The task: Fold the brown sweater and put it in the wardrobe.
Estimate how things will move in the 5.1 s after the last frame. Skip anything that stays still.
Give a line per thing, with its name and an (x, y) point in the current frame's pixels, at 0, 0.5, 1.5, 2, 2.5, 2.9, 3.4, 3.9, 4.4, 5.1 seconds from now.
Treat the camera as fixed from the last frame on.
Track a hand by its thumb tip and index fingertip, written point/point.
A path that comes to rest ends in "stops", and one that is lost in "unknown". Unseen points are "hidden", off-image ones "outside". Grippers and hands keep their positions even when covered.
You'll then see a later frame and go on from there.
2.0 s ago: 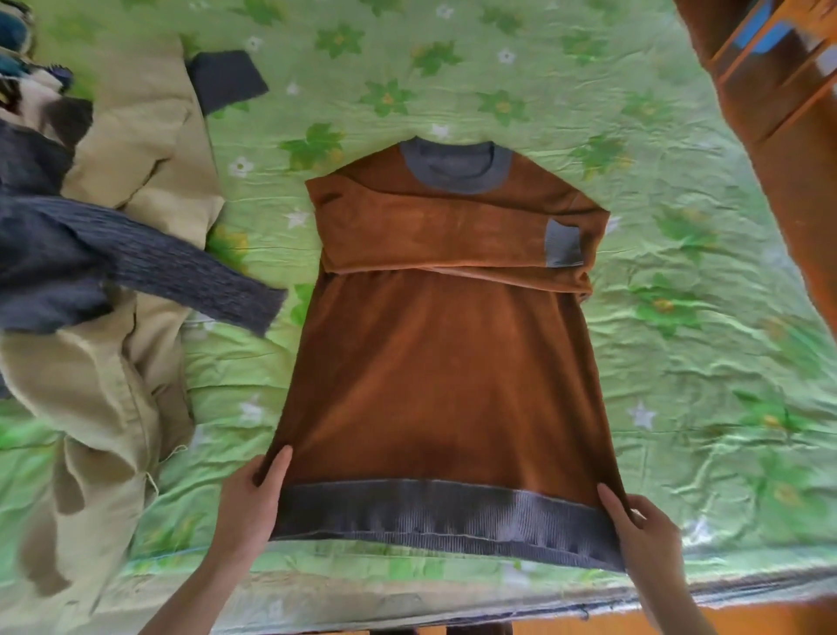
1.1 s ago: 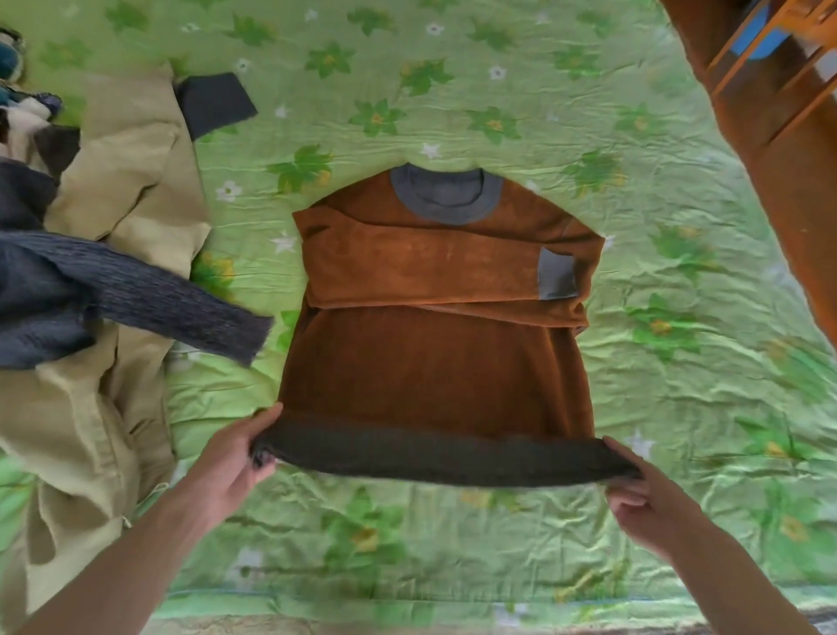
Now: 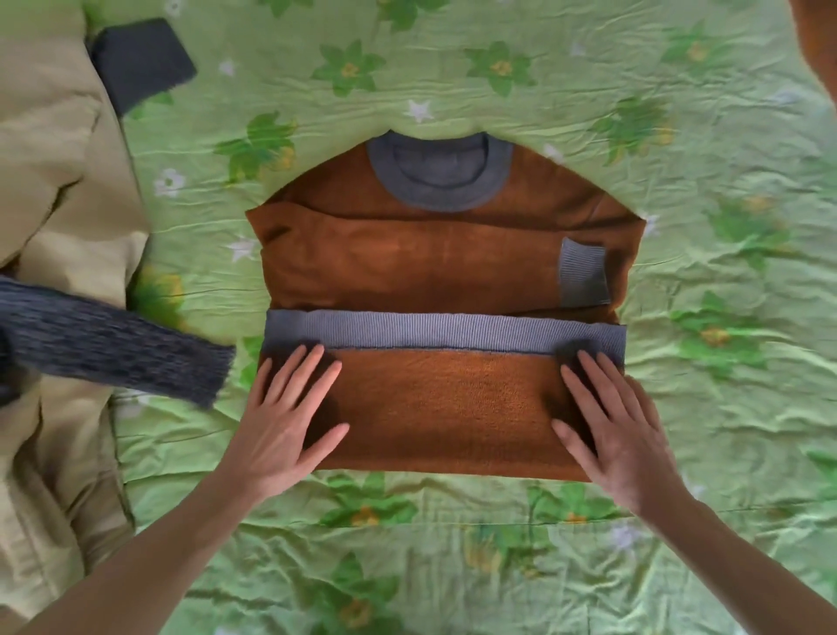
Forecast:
brown sweater with gray trim: (442, 314) (441, 319) (449, 293) (438, 294) (443, 320) (448, 322) (448, 326) (443, 338) (446, 345) (453, 346)
left hand: (344, 422)/(334, 363) (244, 480)/(284, 401) (221, 258)/(237, 274) (246, 261)/(248, 279) (265, 305)/(260, 319) (321, 249)/(306, 216) (304, 278)/(318, 263) (300, 320)/(309, 308) (356, 338)/(339, 286) (450, 371)/(462, 323)
right hand: (559, 420)/(573, 368) (629, 475)/(581, 408) (680, 252)/(669, 262) (611, 227)/(621, 246) (614, 289)/(629, 305) (524, 237)/(535, 190) (554, 255)/(546, 246) (565, 316)/(565, 306) (540, 316)/(562, 264) (589, 319)/(618, 305)

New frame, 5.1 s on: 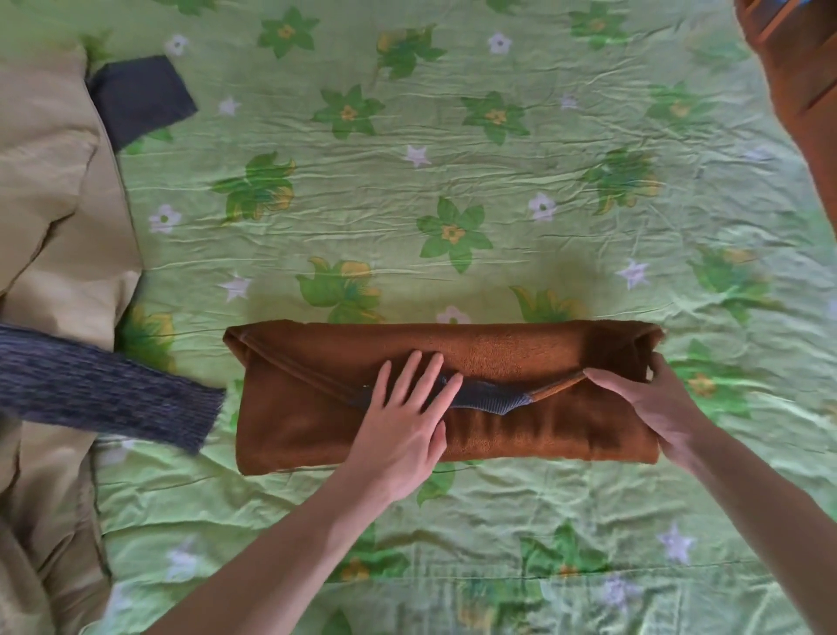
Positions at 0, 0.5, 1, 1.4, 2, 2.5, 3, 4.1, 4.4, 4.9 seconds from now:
brown sweater with gray trim: (447, 393) (370, 388) (329, 387) (323, 381) (330, 387) (334, 421) hidden hidden hidden hidden
left hand: (445, 420)/(456, 370) (435, 336)/(428, 320) (254, 351)/(255, 344) (299, 374)/(292, 332) (282, 370)/(214, 352) (256, 397)/(268, 390) unknown
right hand: (582, 372)/(609, 356) (410, 402)/(403, 352) (318, 396)/(340, 343) (323, 376)/(333, 335) (371, 374)/(431, 325) (397, 404)/(429, 370) unknown

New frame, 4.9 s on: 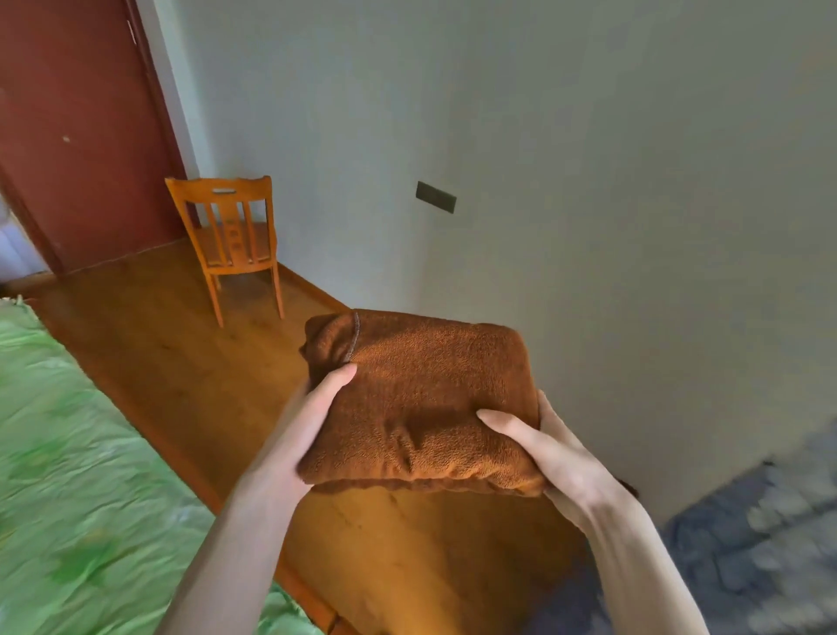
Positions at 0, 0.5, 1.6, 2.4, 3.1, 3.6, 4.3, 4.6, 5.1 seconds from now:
brown sweater with gray trim: (421, 402) (397, 269) (228, 157) (87, 111) outside outside outside outside outside
left hand: (347, 352)/(343, 356) (350, 245)/(338, 254) (184, 140)/(172, 156) (38, 94)/(29, 105) outside outside outside outside outside
right hand: (484, 415)/(497, 379) (443, 260)/(448, 255) (260, 134)/(252, 145) (114, 90)/(116, 107) (1, 52)/outside outside outside outside outside

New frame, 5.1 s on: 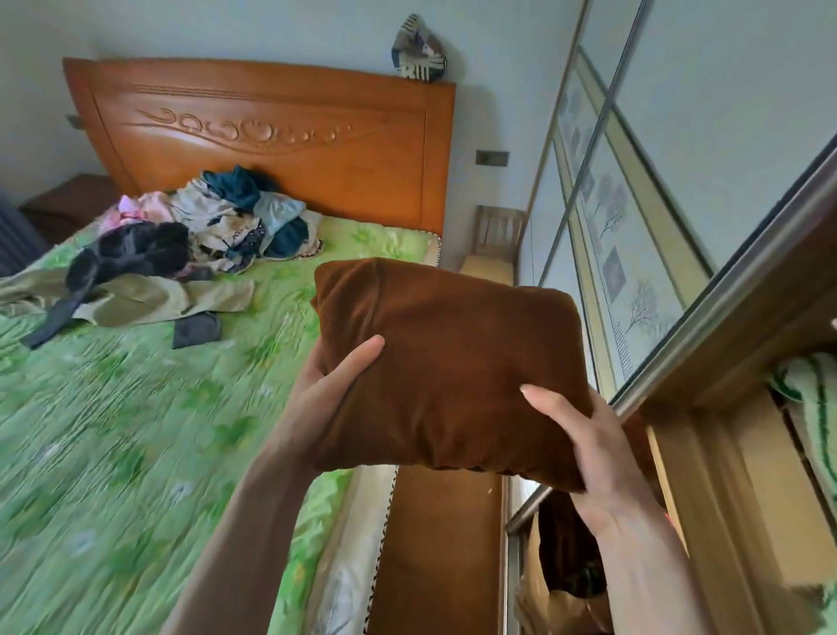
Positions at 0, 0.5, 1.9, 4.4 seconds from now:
brown sweater with gray trim: (447, 369) (463, 257) (515, 109) (594, 109)
white sliding wardrobe door: (660, 229) (660, 229) (660, 229) (717, 173)
left hand: (382, 339)/(370, 325) (408, 230)/(397, 229) (484, 100)/(478, 111) (579, 85)/(594, 96)
right hand: (527, 393)/(531, 364) (521, 262)/(523, 253) (564, 82)/(564, 92) (669, 151)/(696, 102)

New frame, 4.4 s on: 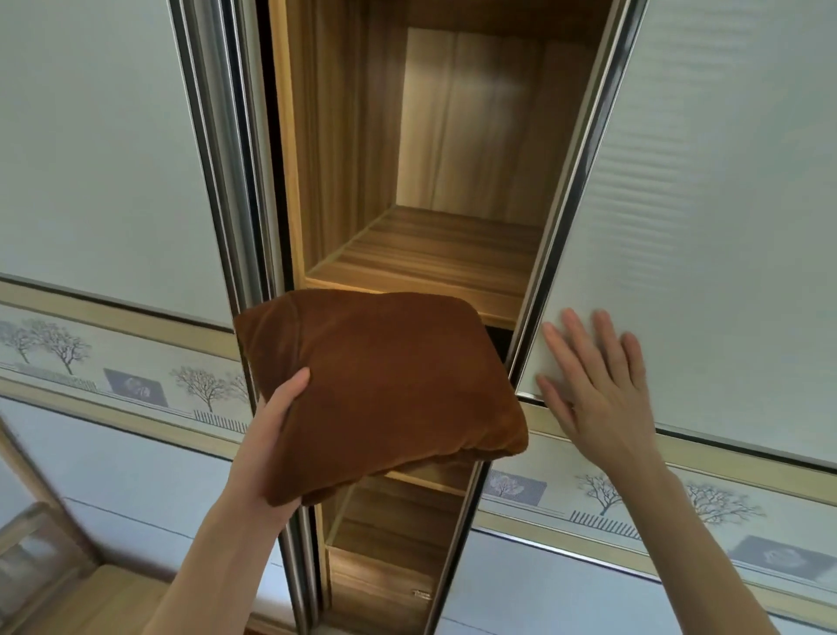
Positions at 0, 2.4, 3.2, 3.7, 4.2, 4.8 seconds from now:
brown sweater with gray trim: (382, 386) (619, 299) (570, 271) (557, 275) (549, 276) (535, 253)
white sliding wardrobe door: (680, 380) outside stops
left hand: (310, 371)/(324, 361) (547, 269)/(541, 284) (522, 227)/(496, 246) (559, 237)/(531, 219) (549, 243)/(531, 231) (719, 297)/(718, 285)
right hand: (545, 371)/(558, 322) (791, 288)/(702, 307) (629, 257)/(657, 255) (575, 241)/(594, 228) (578, 248)/(594, 235) (784, 340)/outside

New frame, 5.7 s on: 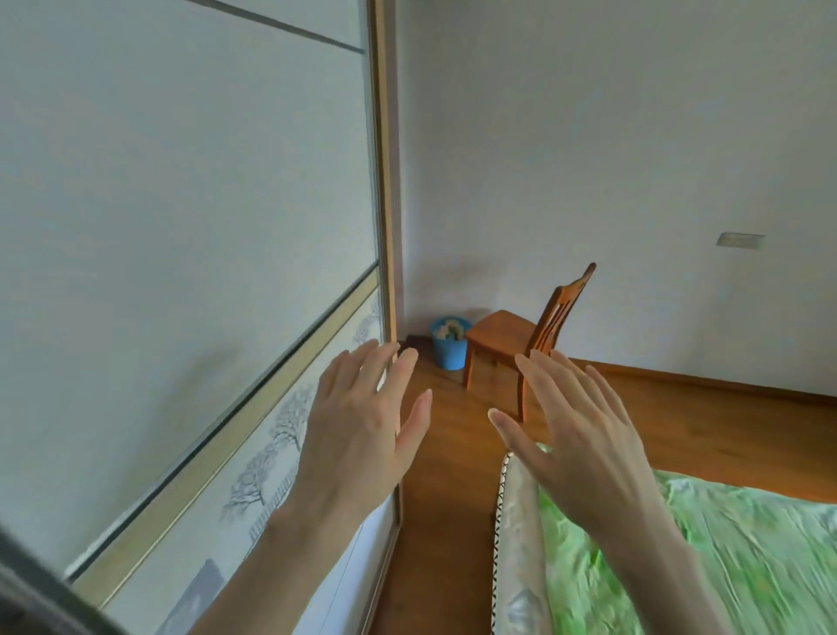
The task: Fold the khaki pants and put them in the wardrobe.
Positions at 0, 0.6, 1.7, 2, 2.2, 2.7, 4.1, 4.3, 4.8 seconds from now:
left hand: (421, 390)/(405, 357) (479, 307)/(469, 293) (559, 217)/(559, 213) (585, 212)/(587, 208) (606, 213)/(609, 212) (650, 209)/(659, 209) outside outside outside
right hand: (496, 414)/(522, 364) (538, 317)/(558, 298) (584, 226)/(605, 221) (608, 218)/(629, 216) (627, 220)/(651, 220) (666, 215)/(692, 215) outside outside outside

